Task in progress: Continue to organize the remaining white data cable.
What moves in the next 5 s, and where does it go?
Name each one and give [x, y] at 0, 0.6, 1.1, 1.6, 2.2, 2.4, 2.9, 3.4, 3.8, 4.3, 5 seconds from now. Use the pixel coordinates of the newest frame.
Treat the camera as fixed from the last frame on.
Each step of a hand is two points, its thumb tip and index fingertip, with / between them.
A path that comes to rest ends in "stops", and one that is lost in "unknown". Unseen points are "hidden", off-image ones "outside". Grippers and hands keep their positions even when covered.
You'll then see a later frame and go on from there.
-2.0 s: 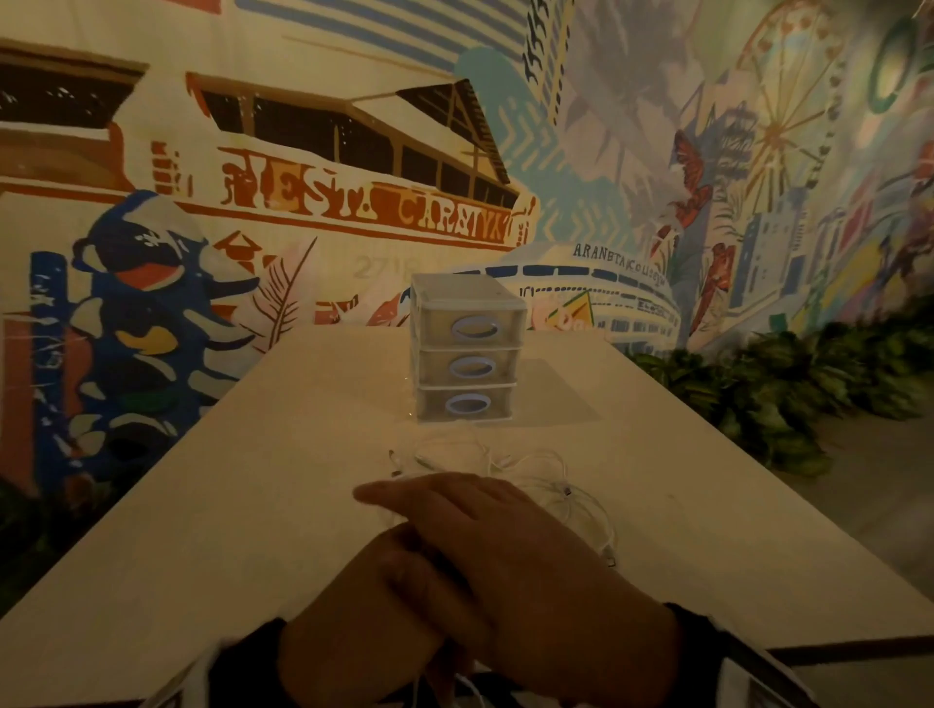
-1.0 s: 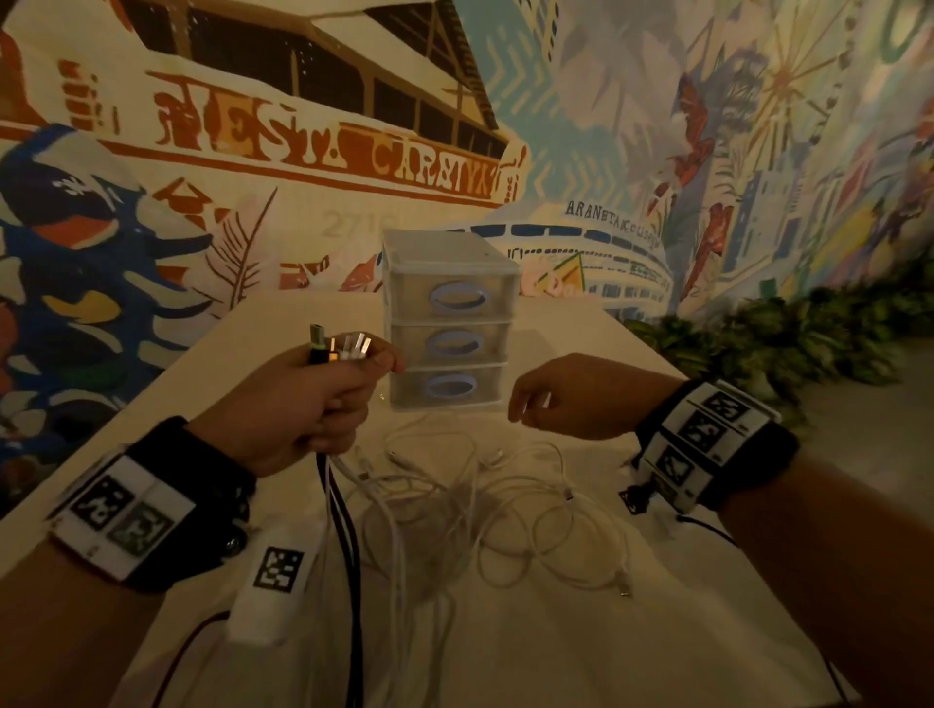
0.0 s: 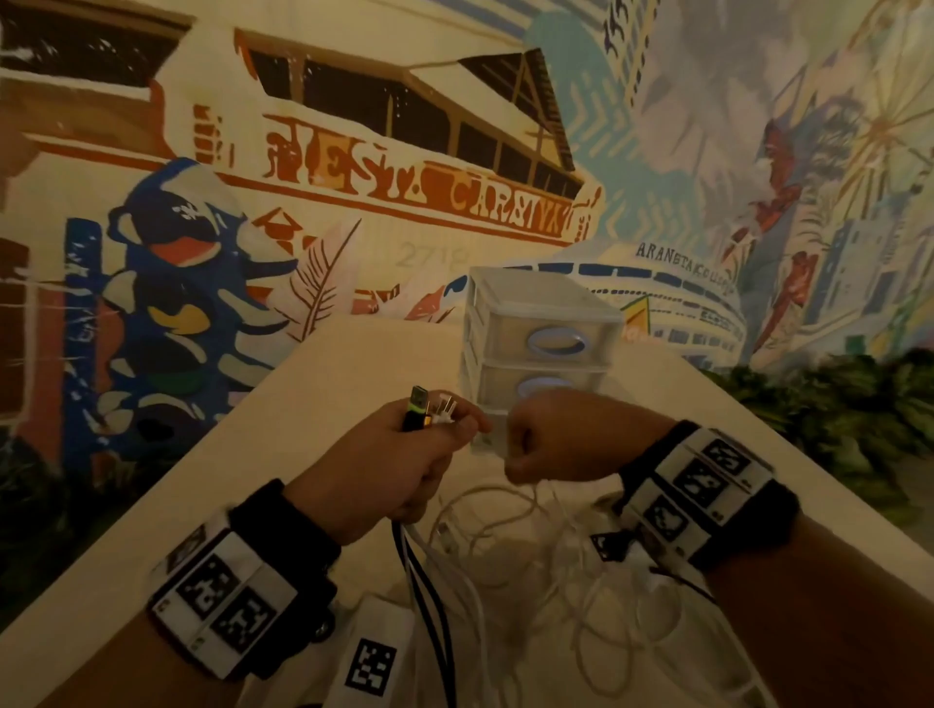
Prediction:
bundle of black and white cables: [412, 504] [429, 505] [428, 497] [423, 490] [409, 486] [428, 486] [402, 460] [419, 477] [452, 505] [441, 501] [423, 479]
white data cable: [496, 518] [570, 462] [576, 465] [626, 406] [645, 425] [703, 429] [607, 419] [686, 377] [713, 384] [643, 411] [636, 412]
left hand: [466, 419]/[485, 433] [500, 441]/[517, 462] [476, 420]/[482, 449] [471, 414]/[485, 443] [456, 395]/[469, 394] [493, 396]/[520, 414] [440, 358]/[440, 406] [473, 386]/[478, 423] [531, 432]/[538, 446] [519, 432]/[495, 451] [491, 387]/[497, 392]
right hand: [503, 471]/[534, 473] [525, 388]/[540, 392] [543, 468]/[544, 474] [571, 381]/[568, 394] [561, 370]/[557, 378] [540, 379]/[539, 387] [560, 425]/[569, 443] [578, 341]/[581, 382] [537, 366]/[543, 383] [518, 381]/[524, 399] [510, 430]/[505, 426]

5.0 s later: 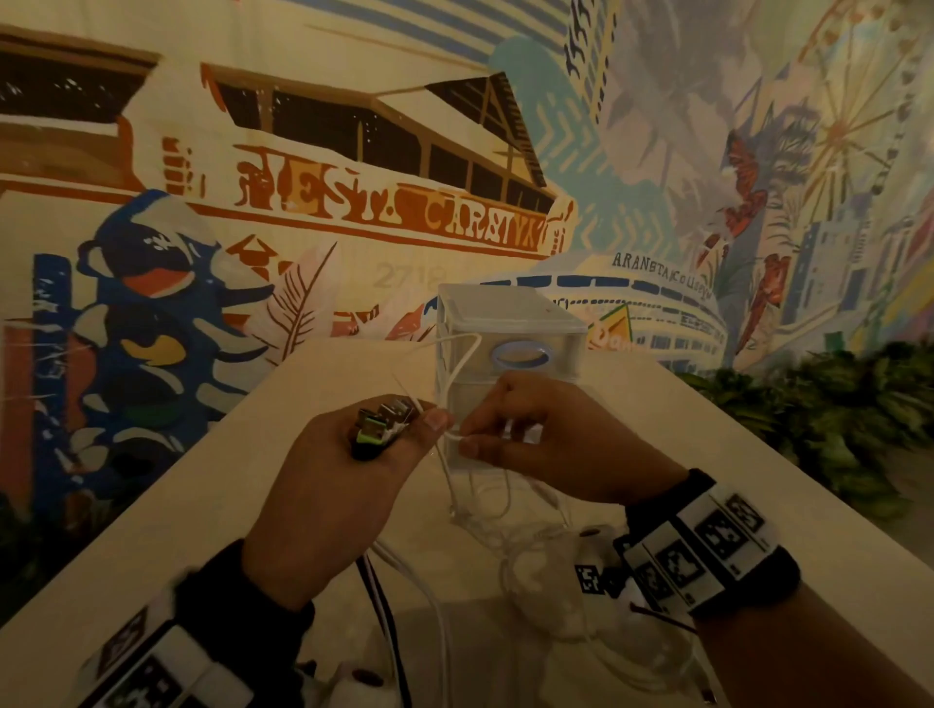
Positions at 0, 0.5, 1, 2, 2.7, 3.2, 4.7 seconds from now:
bundle of black and white cables: [372, 504] [384, 528] [384, 530] [382, 531] [381, 511] [370, 501] [396, 541]
white data cable: [460, 431] [475, 471] [476, 464] [487, 433] [472, 450] [464, 447] [487, 408]
left hand: [440, 405]/[449, 410] [452, 448]/[430, 485] [438, 452]/[446, 485] [432, 432]/[444, 477] [416, 394]/[443, 427] [400, 377]/[436, 403] [457, 438]/[436, 468]
right hand: [467, 447]/[463, 444] [467, 429]/[482, 431] [488, 397]/[489, 408] [525, 412]/[502, 409] [484, 521]/[461, 503] [494, 470]/[508, 501] [525, 392]/[515, 437]

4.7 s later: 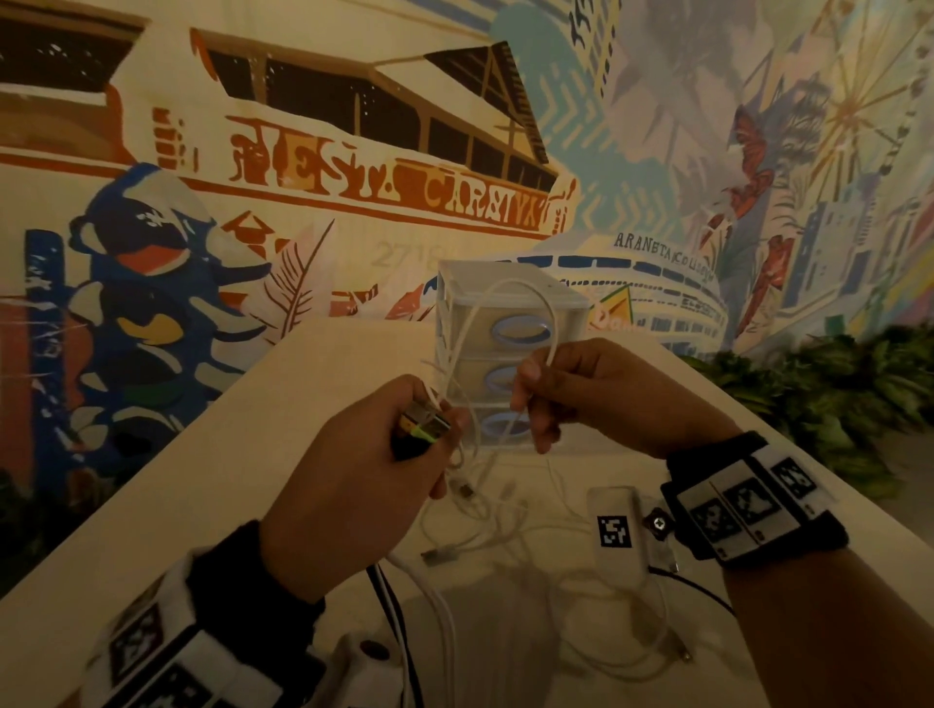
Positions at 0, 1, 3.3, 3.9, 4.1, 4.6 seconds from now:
bundle of black and white cables: [397, 511] [397, 496] hidden outside outside outside
white data cable: [489, 380] [448, 387] hidden [402, 481] [413, 439] [473, 419]
left hand: [458, 410]/[437, 440] [442, 387]/[441, 416] unknown
right hand: [528, 364]/[517, 410] [459, 462]/[449, 432] unknown

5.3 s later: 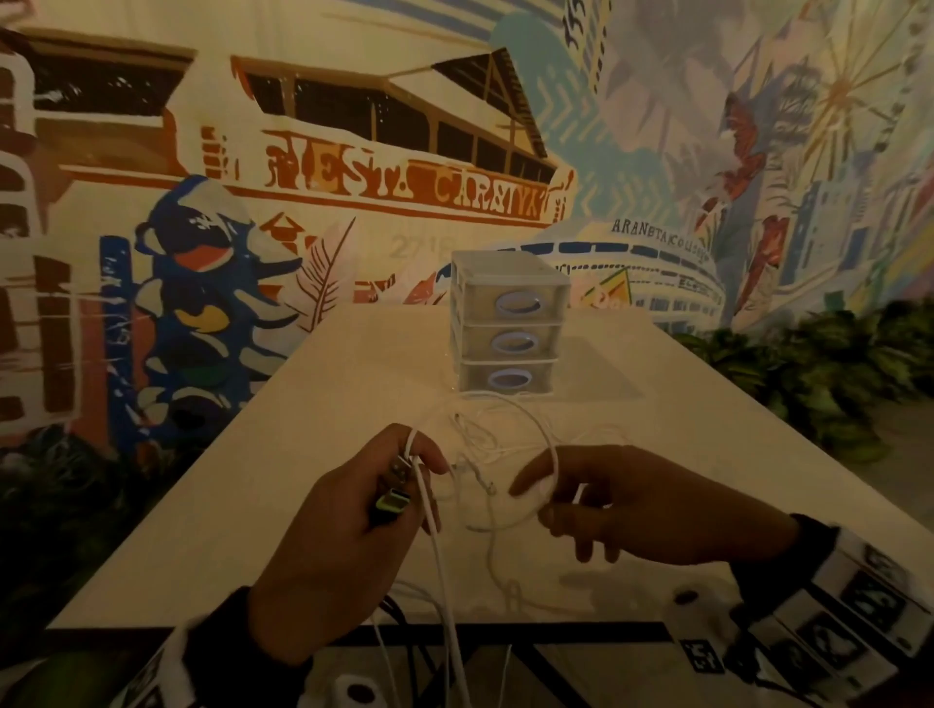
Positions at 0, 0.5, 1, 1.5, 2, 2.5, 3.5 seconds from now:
bundle of black and white cables: [390, 547] [393, 566] [409, 590] [442, 619] [449, 617] [434, 536] [485, 482]
white data cable: [479, 467] [487, 520] [498, 529] [580, 435] [659, 557] [479, 520] [505, 497]
left hand: [425, 476]/[442, 467] [419, 516]/[450, 505] [433, 556]/[467, 528] [463, 586]/[518, 551] [496, 551]/[539, 526] [476, 439]/[485, 466] [537, 417]/[507, 453]
right hand: [540, 513]/[513, 493] [597, 582]/[533, 533] [472, 499]/[471, 485] [632, 302]/[602, 299] [593, 437]/[578, 476] [481, 528]/[472, 582] [459, 510]/[468, 554]

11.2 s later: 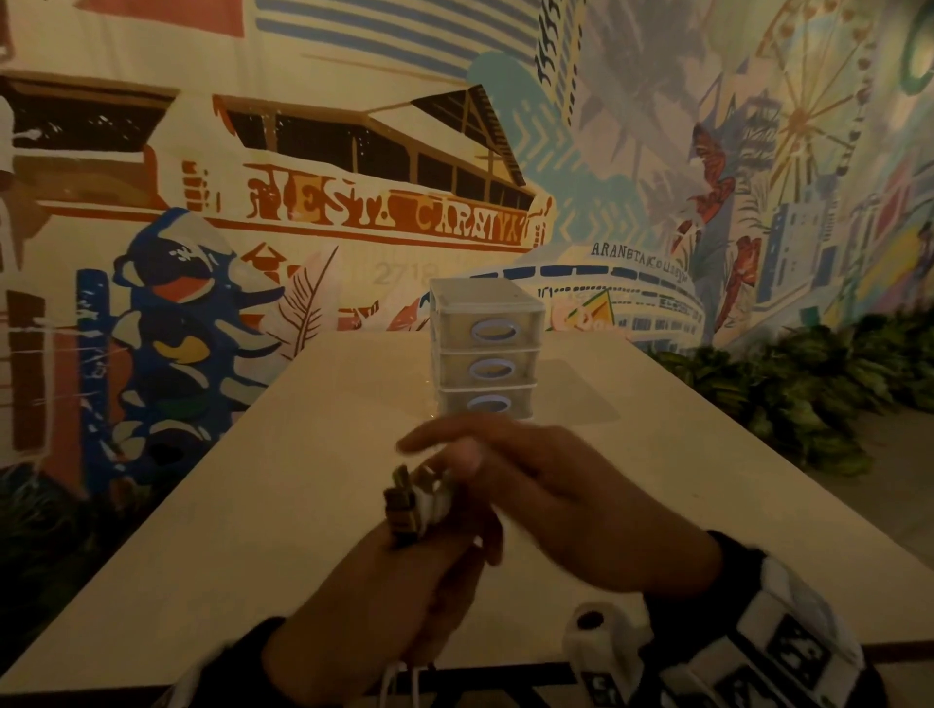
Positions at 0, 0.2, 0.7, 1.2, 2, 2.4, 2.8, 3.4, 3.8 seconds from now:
bundle of black and white cables: hidden hidden [363, 453] [366, 437] [382, 435] [387, 442] [382, 451] [384, 443] [393, 446]
thin white data cable: [473, 472] [473, 472] [473, 472] [457, 477] [459, 424] [459, 398] [460, 404] [449, 428] [451, 431]

